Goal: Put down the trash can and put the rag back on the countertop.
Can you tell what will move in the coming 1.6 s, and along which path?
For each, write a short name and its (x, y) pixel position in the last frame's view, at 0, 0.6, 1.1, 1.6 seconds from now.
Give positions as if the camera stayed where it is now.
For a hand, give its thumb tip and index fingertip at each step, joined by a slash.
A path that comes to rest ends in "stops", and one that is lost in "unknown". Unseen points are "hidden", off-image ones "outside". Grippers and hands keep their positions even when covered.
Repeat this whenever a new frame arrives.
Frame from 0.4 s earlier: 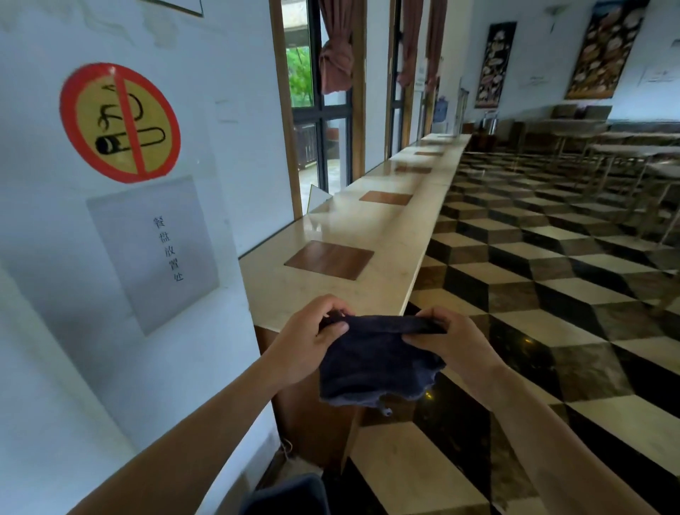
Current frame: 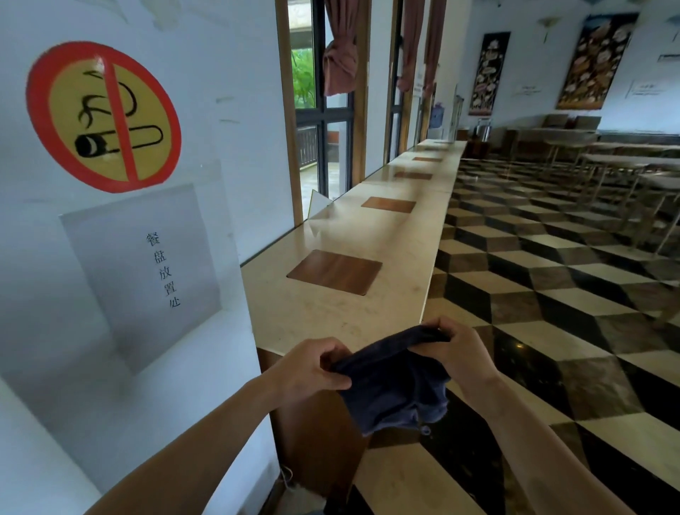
dark blue rag: (394, 382) (375, 323) stops
left hand: (352, 377)/(352, 361) (348, 296)/(350, 293) (357, 309)/(356, 310) (349, 309)/(348, 308)
right hand: (408, 345)/(411, 332) (401, 298)/(400, 290) (397, 308)/(398, 305) (393, 306)/(394, 302)

